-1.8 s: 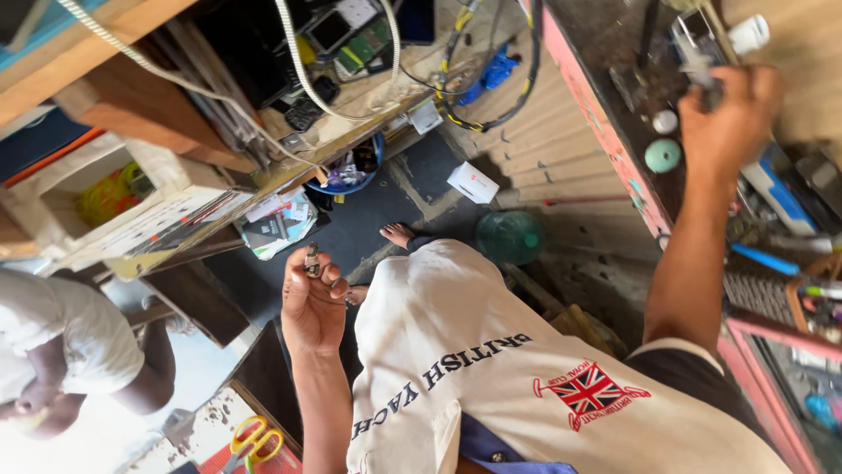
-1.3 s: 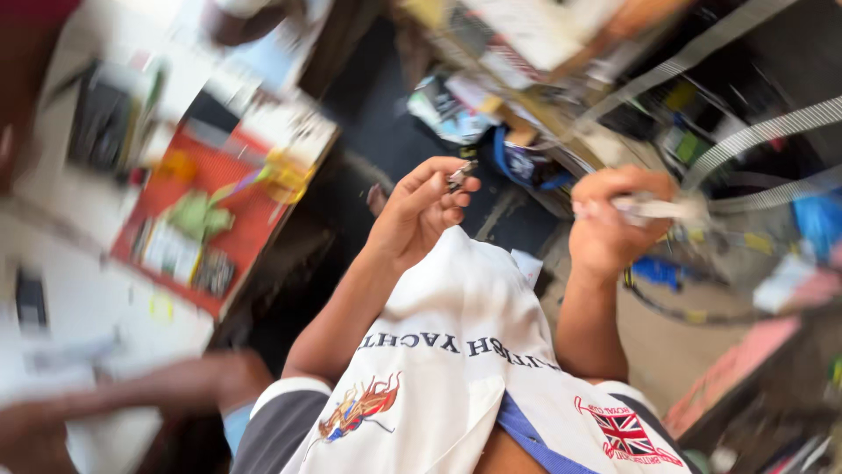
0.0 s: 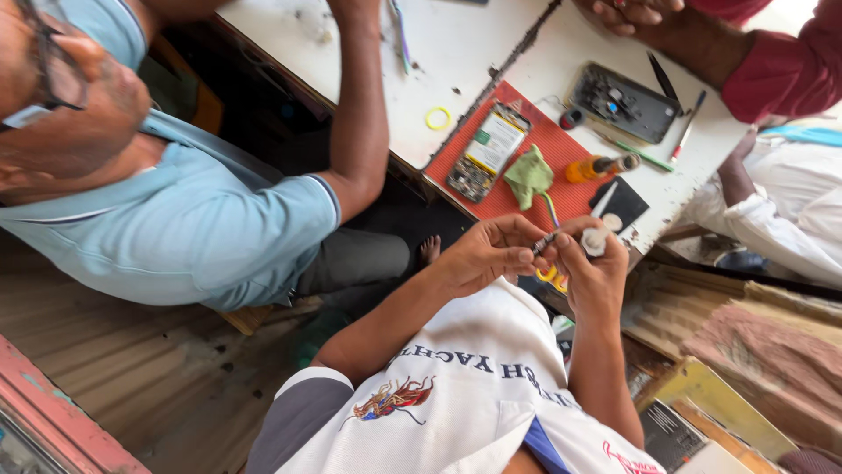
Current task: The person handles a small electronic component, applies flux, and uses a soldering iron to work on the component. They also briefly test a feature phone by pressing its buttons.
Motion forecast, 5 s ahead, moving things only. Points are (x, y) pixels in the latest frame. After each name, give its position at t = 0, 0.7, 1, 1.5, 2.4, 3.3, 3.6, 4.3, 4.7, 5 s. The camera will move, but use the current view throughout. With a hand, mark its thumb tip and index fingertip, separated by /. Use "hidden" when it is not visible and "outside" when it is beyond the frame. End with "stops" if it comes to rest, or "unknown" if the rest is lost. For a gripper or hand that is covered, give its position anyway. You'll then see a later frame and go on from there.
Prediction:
small phone circuit board: (543, 244) (614, 273) (624, 283) (635, 294) (643, 301) (640, 302) (635, 305) (643, 303) stops
flux syringe: (593, 242) outside (834, 345) (816, 372) (816, 374) (810, 375) (810, 382) (817, 383) stops
left hand: (528, 251)/(540, 237) (593, 280)/(609, 261) (608, 293)/(619, 272) (620, 309)/(626, 281) (624, 318)/(634, 290) (625, 319)/(633, 288) (620, 325)/(629, 294) (628, 321)/(637, 292) stops
right hand: (562, 235)/(562, 234) outside outside outside/(826, 404) outside/(817, 403) outside/(813, 405) outside/(807, 415) outside/(816, 416) outside/(818, 421) outside/(816, 423)

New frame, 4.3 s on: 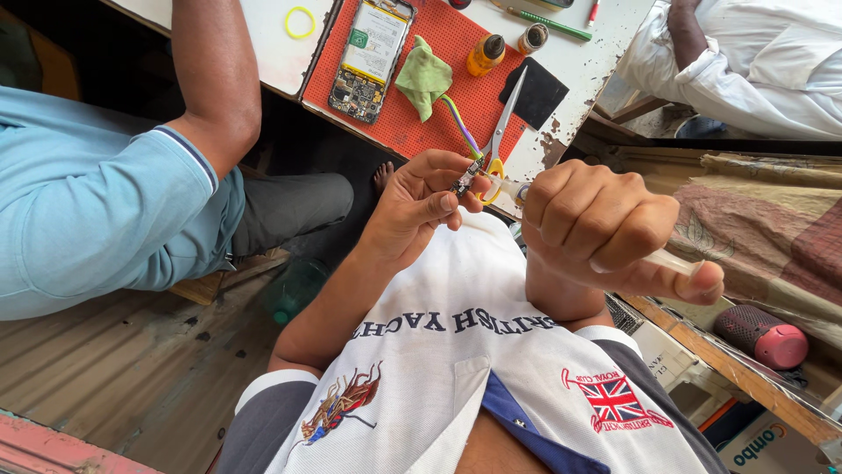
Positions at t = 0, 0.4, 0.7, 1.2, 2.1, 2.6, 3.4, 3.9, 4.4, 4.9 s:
small phone circuit board: (468, 176) (469, 178) (471, 180) (471, 181) (472, 180) (474, 181) (447, 177) (400, 182) (357, 180) (325, 248)
flux syringe: (592, 224) (597, 224) (596, 226) (590, 229) (590, 227) (598, 229) (625, 204) (480, 81) (418, 73) (418, 73)
left hand: (450, 199)/(465, 165) (451, 201)/(465, 167) (452, 200)/(466, 168) (451, 201)/(467, 170) (451, 202)/(464, 169) (451, 205)/(465, 171) (429, 199)/(439, 173) (385, 196)/(392, 173) (325, 194)/(342, 171) (292, 215)/(316, 192)
right hand: (734, 286)/(615, 259) (737, 291)/(617, 263) (732, 291)/(614, 266) (722, 302)/(605, 275) (722, 303)/(604, 273) (727, 302)/(608, 272) (718, 243)/(608, 223) (455, 103)/(455, 61) (404, 180)/(398, 167) (375, 335)/(371, 331)

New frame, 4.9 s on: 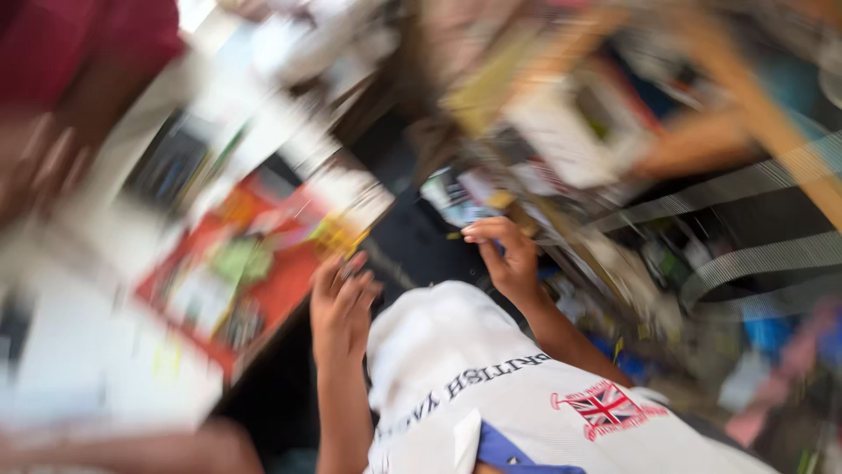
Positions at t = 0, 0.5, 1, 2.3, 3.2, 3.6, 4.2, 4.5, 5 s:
small phone circuit board: (417, 283) (518, 344) (504, 393) (293, 252) (348, 160) stops
green and black soldering iron: hidden hidden hidden (499, 124) (517, 40) (554, 23) (548, 31) (508, 68) (506, 84)
small open cylindrical container: (285, 69) (285, 69) (285, 69) (285, 69) (285, 69) (327, 88) (391, 117) (398, 138) (406, 144)
left hand: (356, 277)/(343, 252) (465, 325)/(462, 302) (453, 370)/(452, 344) (309, 246)/(308, 239) (331, 61)/(275, 45) (289, 38)/(234, 27) (429, 63)/(407, 30) (432, 91)/(415, 56) (440, 101)/(426, 60)
right hand: (484, 234)/(478, 235) outside unknown

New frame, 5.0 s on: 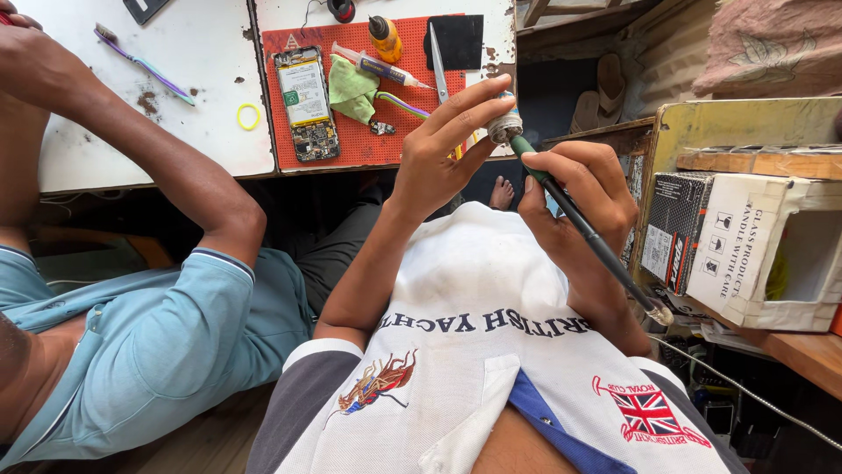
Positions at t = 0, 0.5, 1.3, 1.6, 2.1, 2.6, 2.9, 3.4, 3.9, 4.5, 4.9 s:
green and black soldering iron: (550, 184) (549, 182) (549, 180) (548, 180) (639, 148) (630, 157) (639, 164) (561, 189) (537, 189) (537, 190) (588, 182)
small open cylindrical container: (504, 124) (506, 122) (505, 123) (507, 123) (460, 92) (455, 93) (459, 95) (491, 118) (499, 130) (500, 130) (485, 110)
left hand: (501, 140)/(509, 99) (503, 140)/(512, 100) (503, 141)/(511, 100) (504, 141)/(512, 100) (470, 110)/(461, 69) (464, 112)/(454, 76) (466, 114)/(459, 77) (491, 138)/(494, 96) (497, 147)/(507, 109) (499, 148)/(508, 108) (489, 128)/(487, 86)
right hand: (533, 177)/(535, 156) (531, 172)/(533, 153) (532, 169)/(534, 150) (530, 169)/(533, 149) (658, 150)/(640, 135) (662, 159)/(632, 151) (669, 166)/(642, 158) (554, 185)/(570, 177) (523, 179)/(533, 165) (521, 177)/(532, 161) (585, 181)/(594, 171)

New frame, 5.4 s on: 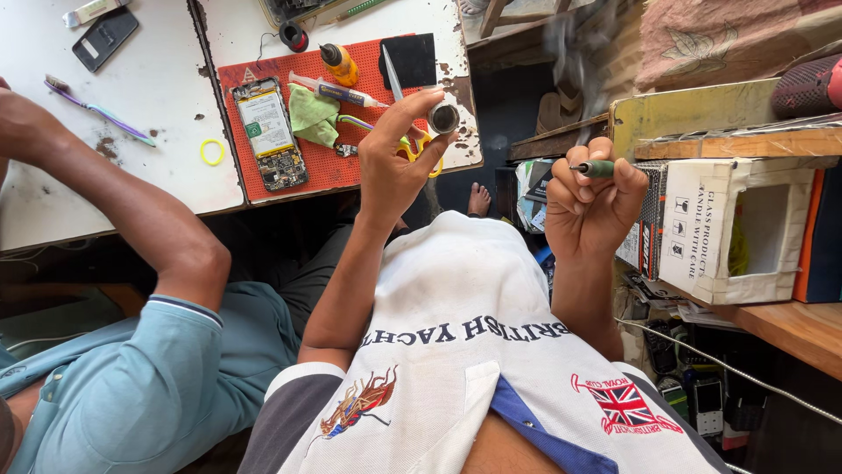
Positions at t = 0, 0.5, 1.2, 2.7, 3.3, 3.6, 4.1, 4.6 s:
small phone circuit board: (346, 150) (346, 150) (346, 150) (333, 135) (288, 152) (281, 144) (279, 141) (289, 144)
green and black soldering iron: (601, 169) (607, 171) (603, 163) (524, 141) (488, 163) (473, 185) (455, 208) (449, 209)
small open cylindrical container: (443, 117) (439, 109) (417, 64) (373, 61) stops
left hand: (453, 136)/(440, 96) (447, 127)/(432, 88) (439, 61)/(415, 25) (352, 141)/(347, 137) (346, 172)/(322, 144) (349, 172)/(321, 143) (348, 165)/(320, 147) (352, 166)/(326, 150)
right hand: (624, 165)/(599, 165) (630, 169)/(606, 168) (621, 159)/(609, 152) (541, 139)/(529, 133) (502, 167)/(495, 148) (473, 210)/(482, 174) (436, 218)/(464, 194) (427, 215)/(453, 194)

